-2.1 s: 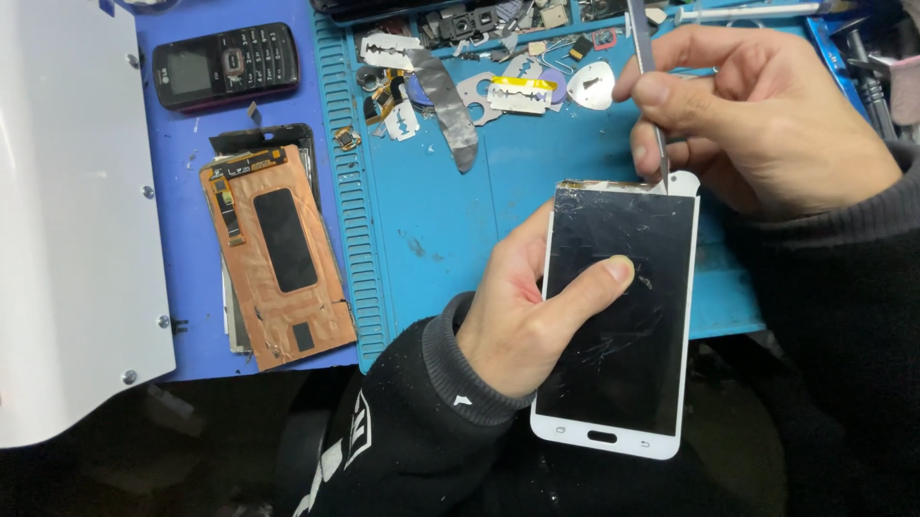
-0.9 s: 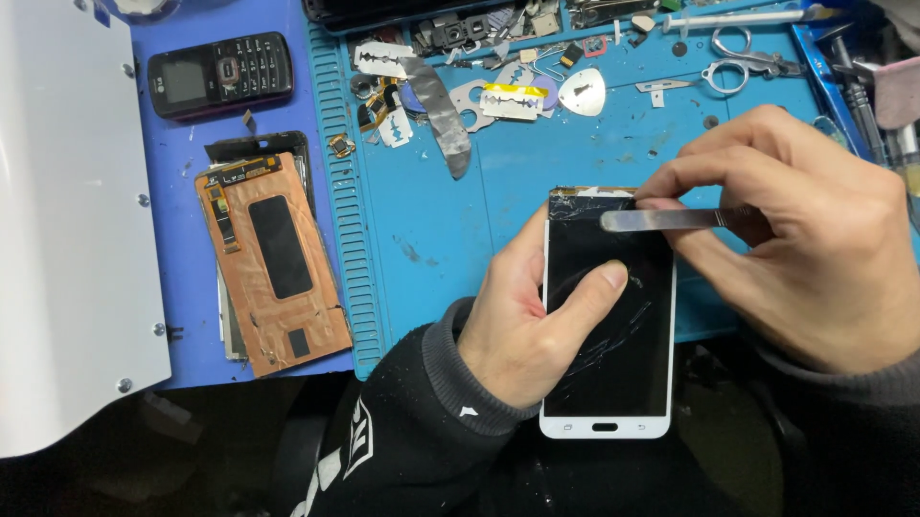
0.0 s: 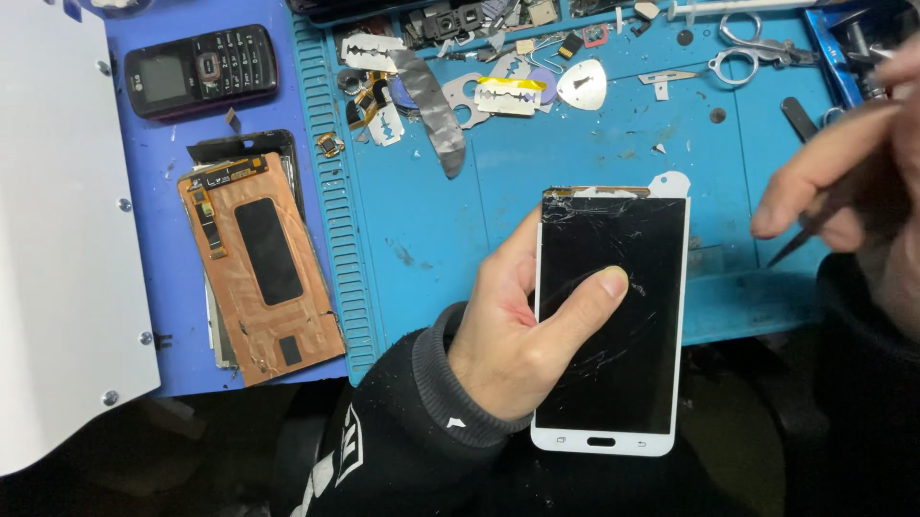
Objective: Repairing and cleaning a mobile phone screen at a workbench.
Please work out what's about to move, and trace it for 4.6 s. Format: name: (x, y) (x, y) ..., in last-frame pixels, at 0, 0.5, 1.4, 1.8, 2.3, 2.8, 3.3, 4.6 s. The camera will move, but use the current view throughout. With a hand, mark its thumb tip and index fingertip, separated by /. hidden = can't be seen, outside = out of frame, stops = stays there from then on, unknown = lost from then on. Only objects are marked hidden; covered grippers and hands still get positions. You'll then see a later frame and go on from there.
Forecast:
cracked white-framed phone screen: (609, 316) (613, 327) (614, 332) (617, 333) (614, 335) (615, 335) (618, 335) (619, 342)
metal scalpel: (841, 195) (704, 74) (655, 93) (653, 96) (655, 104) (660, 103) (649, 105) (642, 102)
left hand: (611, 286)/(629, 218) (615, 297)/(633, 230) (622, 298)/(638, 239) (621, 298)/(641, 246) (618, 301)/(639, 250) (619, 304)/(637, 255) (626, 300)/(646, 253) (627, 302)/(647, 254)
right hand: outside/(859, 60) (718, 61)/(695, 7) (648, 91)/(618, 39) (643, 103)/(616, 44) (650, 103)/(626, 56) (656, 98)/(635, 58) (644, 124)/(615, 63) (641, 123)/(608, 70)

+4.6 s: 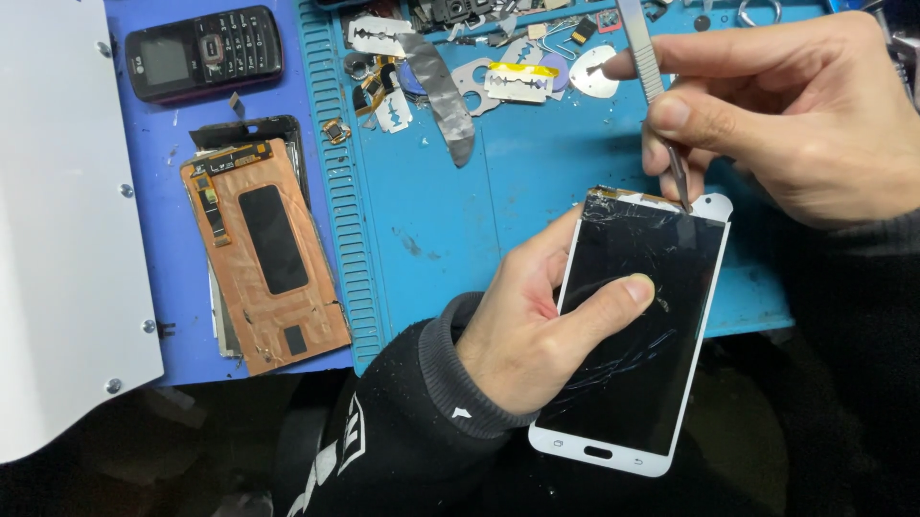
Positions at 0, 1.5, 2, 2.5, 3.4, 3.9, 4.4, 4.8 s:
metal scalpel: (653, 92) (651, 89) (659, 89) (695, 90) (689, 81) (687, 83) (681, 86) (666, 92)
left hand: (638, 290)/(657, 243) (637, 294)/(651, 254) (634, 294)/(649, 250) (623, 286)/(643, 237) (629, 288)/(652, 227) (629, 288)/(652, 222) (629, 288)/(651, 235) (632, 289)/(655, 244)
right hand: (652, 113)/(619, 61) (662, 116)/(614, 75) (664, 109)/(616, 79) (700, 109)/(669, 84) (689, 88)/(679, 35) (688, 89)/(677, 43) (684, 97)/(671, 46) (667, 108)/(659, 53)

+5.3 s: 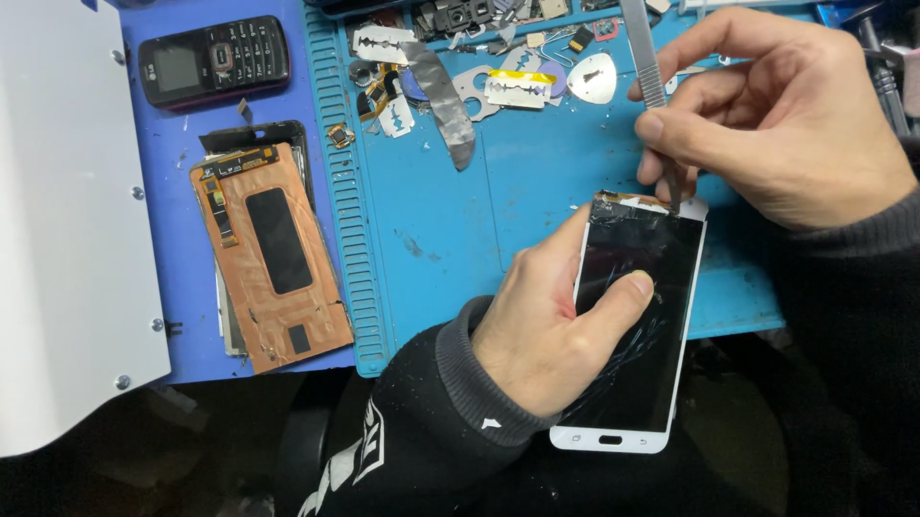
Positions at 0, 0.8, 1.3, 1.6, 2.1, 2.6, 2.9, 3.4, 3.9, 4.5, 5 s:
cracked white-framed phone screen: (632, 322) (633, 329) (629, 329) (630, 329) (629, 326) (627, 326) (626, 326) (623, 329) (623, 329) (615, 314) (621, 317)
metal scalpel: (655, 98) (660, 90) (663, 86) (660, 86) (655, 86) (654, 85) (649, 86) (647, 86) (658, 85) (913, 201) (756, 338)
left hand: (633, 287)/(658, 237) (640, 291)/(659, 243) (635, 285)/(652, 247) (636, 287)/(655, 243) (637, 287)/(653, 246) (631, 285)/(648, 244) (633, 286)/(646, 247) (629, 286)/(644, 248) (628, 287)/(647, 244) (612, 270)/(631, 216) (617, 266)/(632, 212)
right hand: (654, 130)/(659, 75) (661, 110)/(643, 86) (663, 99)/(641, 79) (661, 102)/(634, 80) (658, 106)/(636, 89) (655, 108)/(638, 91) (654, 114)/(636, 95) (651, 110)/(635, 90) (659, 94)/(632, 77) (856, 181)/(862, 165) (715, 289)/(743, 289)

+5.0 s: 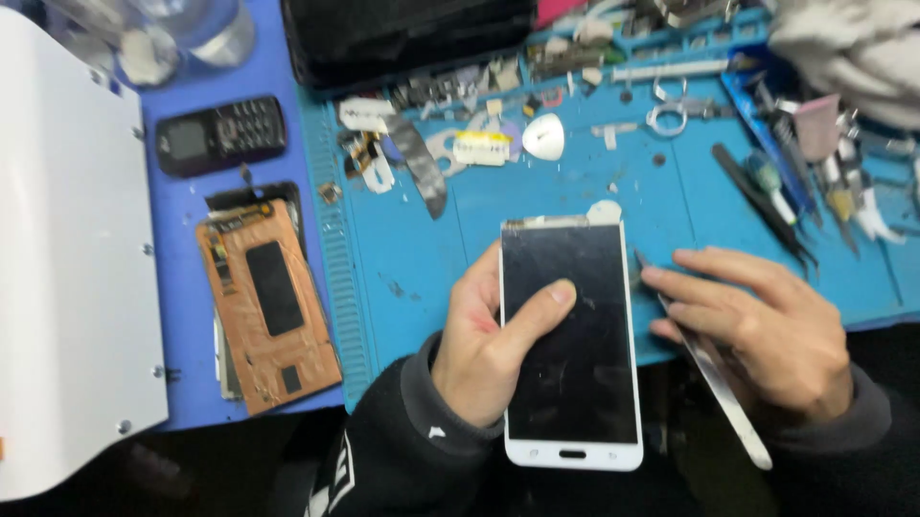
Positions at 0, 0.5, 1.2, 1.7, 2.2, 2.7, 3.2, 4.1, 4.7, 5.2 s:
cracked white-framed phone screen: (568, 340) (564, 331) (570, 333) (577, 314) (581, 333) (502, 353) (420, 384) (413, 386) (413, 385) (439, 392)
metal scalpel: (704, 362) (811, 246) (861, 209) (880, 183) (828, 220) stops
white cleaning cloth: (851, 46) (851, 46) (851, 46) (851, 46) (851, 5) outside (509, 200) (506, 240) (525, 250) (633, 151)
left hand: (560, 297)/(570, 253) (553, 297)/(569, 246) (559, 288)/(576, 235) (565, 276)/(578, 216) (566, 289)/(579, 224) (471, 320)/(479, 248) (388, 357)/(383, 288) (377, 359)/(385, 296) (381, 365)/(376, 284) (415, 353)/(415, 296)
right hand: (658, 318)/(677, 315) (701, 224)/(712, 203) (850, 233)/(852, 185) (895, 218)/outside (842, 52)/outside outside (531, 251)/(494, 231) (597, 279)/(497, 278) (581, 301)/(508, 288) (681, 172)/(592, 135)

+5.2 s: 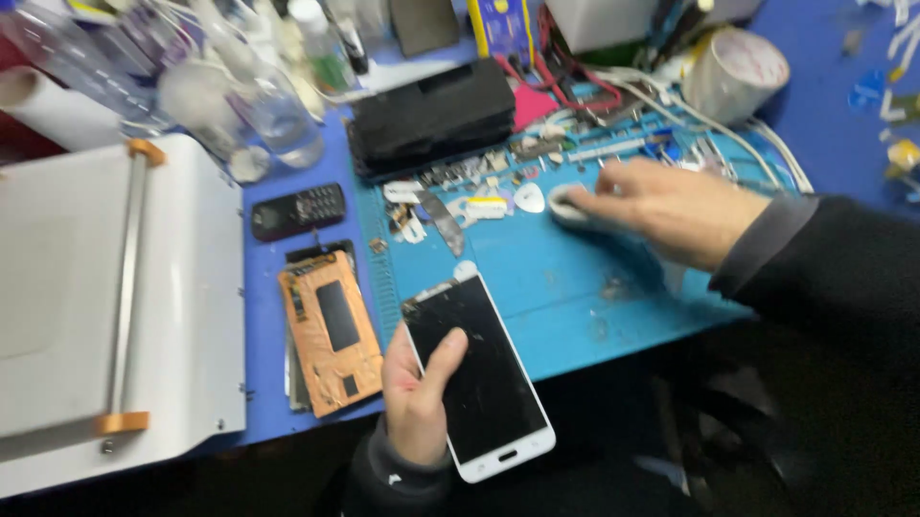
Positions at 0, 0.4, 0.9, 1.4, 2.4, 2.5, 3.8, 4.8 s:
cracked white-framed phone screen: (476, 373) (482, 371) (482, 369) (485, 360) (494, 361) (493, 363) (490, 359) (479, 349)
white cleaning cloth: (597, 218) (706, 289) (830, 359) outside (562, 299) (565, 303) (690, 317) (665, 268)
left hand: (456, 342)/(453, 301) (465, 340)/(468, 300) (464, 340)/(461, 294) (466, 336)/(461, 290) (474, 341)/(465, 293) (473, 343)/(466, 297) (471, 330)/(466, 286) (461, 330)/(456, 290)
right hand: (627, 212)/(563, 193) (788, 265)/(668, 273) (834, 350)/(773, 352) outside (590, 299)/(538, 289) (604, 319)/(560, 286) (745, 318)/(667, 297) (722, 286)/(661, 248)

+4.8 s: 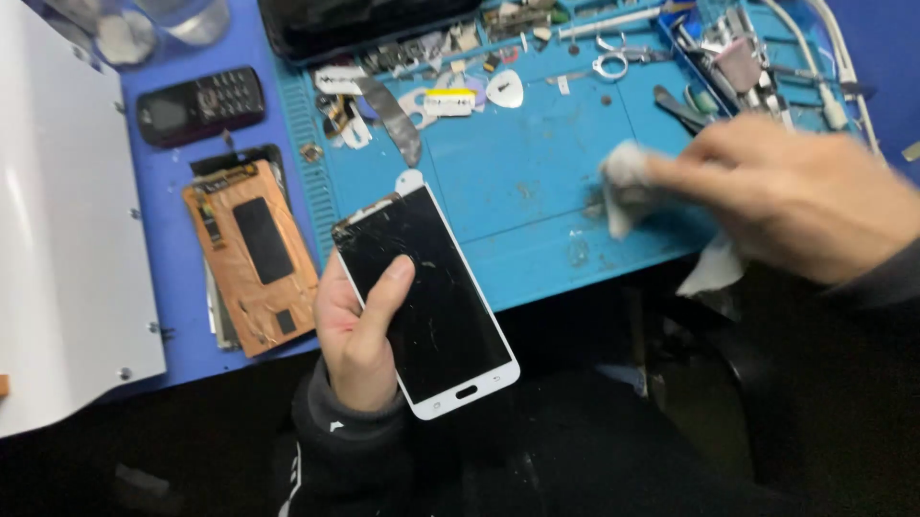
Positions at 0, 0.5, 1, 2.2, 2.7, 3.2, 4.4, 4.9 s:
cracked white-framed phone screen: (424, 297) (431, 311) (436, 296) (431, 306) (437, 313) (444, 317) (421, 305) (451, 297)
white cleaning cloth: (647, 194) (667, 262) (611, 245) (686, 251) (619, 250) (595, 242) (501, 233) (589, 183)
left hand: (402, 277)/(395, 229) (411, 289)/(405, 241) (415, 269)/(412, 220) (412, 286)/(405, 241) (419, 294)/(414, 256) (416, 284)/(413, 237) (383, 271)/(389, 226) (415, 268)/(421, 235)
right hand: (709, 215)/(645, 170) (640, 242)/(659, 236) (614, 253)/(595, 239) (663, 254)/(688, 236) (629, 272)/(595, 249) (605, 272)/(580, 235) (519, 236)/(483, 225) unknown

